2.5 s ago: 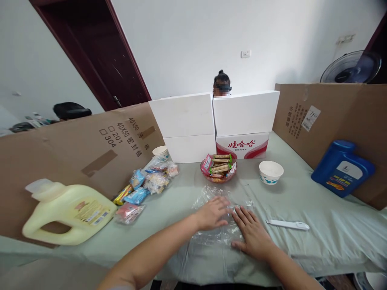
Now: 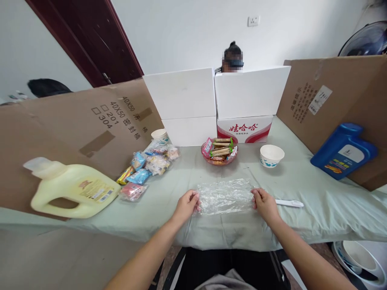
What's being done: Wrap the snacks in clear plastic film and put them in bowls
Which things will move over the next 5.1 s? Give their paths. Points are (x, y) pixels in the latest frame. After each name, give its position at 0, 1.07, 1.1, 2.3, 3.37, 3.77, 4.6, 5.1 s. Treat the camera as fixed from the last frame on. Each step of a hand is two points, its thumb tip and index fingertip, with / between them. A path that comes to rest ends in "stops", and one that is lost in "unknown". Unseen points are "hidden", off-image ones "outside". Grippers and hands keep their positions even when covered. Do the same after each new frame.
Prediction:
clear plastic film sheet: (225, 197) (222, 198) (221, 198) (232, 211) (236, 200) (233, 201) (241, 236) (233, 226)
left hand: (199, 193)/(199, 200) (235, 211)/(233, 190) (235, 211)/(233, 190) (195, 219)/(202, 222) (227, 204)/(228, 195) (230, 214)/(227, 195) (235, 211)/(236, 197) (224, 215)/(226, 214)
right hand: (254, 190)/(250, 194) (247, 186)/(247, 180) (243, 187)/(242, 181) (263, 230)/(256, 228) (247, 201)/(246, 192) (239, 216)/(242, 195) unknown

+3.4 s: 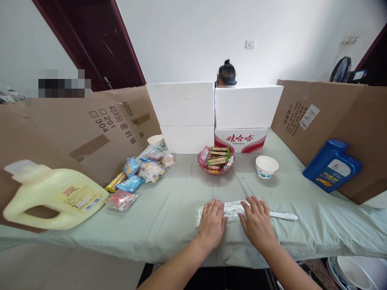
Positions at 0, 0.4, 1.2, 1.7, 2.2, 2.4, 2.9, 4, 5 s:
clear plastic film sheet: (232, 211) (228, 212) (236, 251) (229, 239) (223, 223) (222, 224) (221, 224) (226, 226) (225, 218)
left hand: (223, 216)/(224, 206) (225, 226)/(223, 206) (231, 223)/(231, 208) (219, 227)/(221, 227) (214, 238)/(222, 224) (217, 242)/(227, 234) (216, 241)/(223, 235) (220, 229)/(225, 223) (218, 223)/(219, 224)
right hand: (242, 212)/(241, 202) (234, 229)/(238, 206) unknown

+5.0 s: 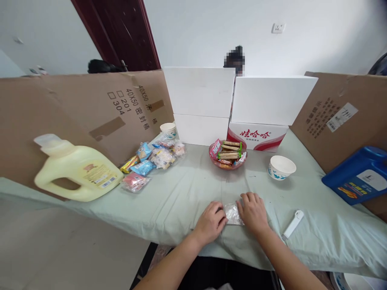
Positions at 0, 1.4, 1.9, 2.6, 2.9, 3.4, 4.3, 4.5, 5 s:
clear plastic film sheet: (233, 214) (279, 168) hidden hidden hidden hidden hidden hidden hidden
white utility knife: (293, 225) (293, 225) (298, 225) (303, 226) (295, 229) (248, 215) (294, 226) stops
clear plastic film sheet: (163, 158) (163, 158) (160, 159) (228, 207) (230, 212) (228, 213) (227, 210) (234, 213) (223, 226)
yellow snack packets: (163, 159) (163, 159) (186, 177) (227, 207) (228, 213) stops
left hand: (225, 219)/(226, 219) (222, 222)/(225, 218) (167, 161)/(161, 150) (232, 213)/(226, 198) (225, 225)/(228, 212) (225, 226)/(222, 213) (184, 207)/(183, 205) (213, 211)/(215, 201) (212, 248)/(212, 249)
right hand: (236, 201)/(239, 199) (275, 168)/(278, 167) unknown

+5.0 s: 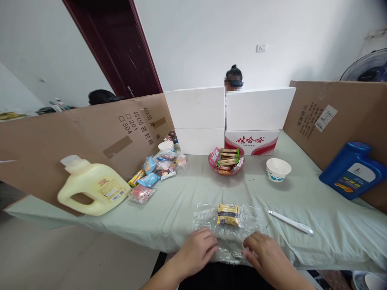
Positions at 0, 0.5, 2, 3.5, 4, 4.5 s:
clear plastic film sheet: (227, 230) (221, 230) (220, 216) (231, 226) (232, 220) (232, 221)
yellow snack packets: (228, 214) (230, 211) (228, 158) stops
left hand: (217, 250)/(217, 251) (231, 223)/(231, 201) (226, 163)/(227, 154) (203, 240)/(208, 242) (204, 229)/(204, 235) (204, 216)/(200, 224)
right hand: (244, 252)/(246, 254) (240, 225)/(238, 209) (238, 224)/(236, 213) (256, 277)/(241, 232) (260, 263)/(243, 245) (252, 253)/(240, 244)

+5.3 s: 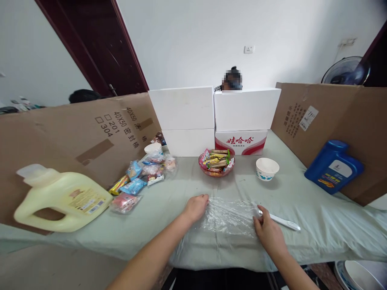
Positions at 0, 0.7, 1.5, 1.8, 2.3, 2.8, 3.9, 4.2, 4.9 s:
clear plastic film sheet: (229, 217) (227, 213) (232, 213) (230, 213) (223, 218) (225, 224) (223, 215) (226, 218) (233, 230)
left hand: (207, 201)/(207, 203) (206, 199)/(206, 200) (225, 219)/(226, 204) (224, 224)/(226, 205) (210, 228)/(212, 207) (195, 243)/(202, 233) (213, 212)/(216, 202) (220, 224)/(217, 206) (233, 259)/(242, 245)
right hand: (256, 216)/(258, 207) (256, 211)/(257, 200) (258, 206)/(253, 200) (252, 204)/(249, 198) (234, 233)/(238, 207) (254, 244)/(248, 243) (229, 222)/(228, 206) (232, 246)/(234, 218) (255, 239)/(250, 239)

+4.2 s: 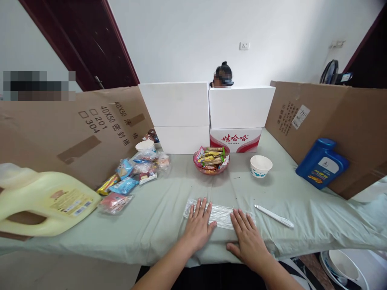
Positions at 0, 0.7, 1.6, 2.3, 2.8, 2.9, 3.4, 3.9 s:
clear plastic film sheet: (221, 216) (228, 228) (224, 227) (225, 227) (223, 217) (223, 216) (224, 216) (218, 220)
left hand: (215, 222)/(212, 204) (227, 256)/(236, 242) (220, 219)/(220, 223) (219, 222)/(226, 213) (214, 225)/(222, 207) (214, 224)/(221, 206) (213, 222)/(221, 222) (205, 214)/(210, 213)
right hand: (226, 243)/(229, 215) (249, 236)/(244, 235) (219, 207)/(218, 205) (232, 246)/(224, 231) (229, 212)/(227, 213) (228, 210)/(227, 211) (227, 205)/(229, 204) (214, 236)/(213, 208)

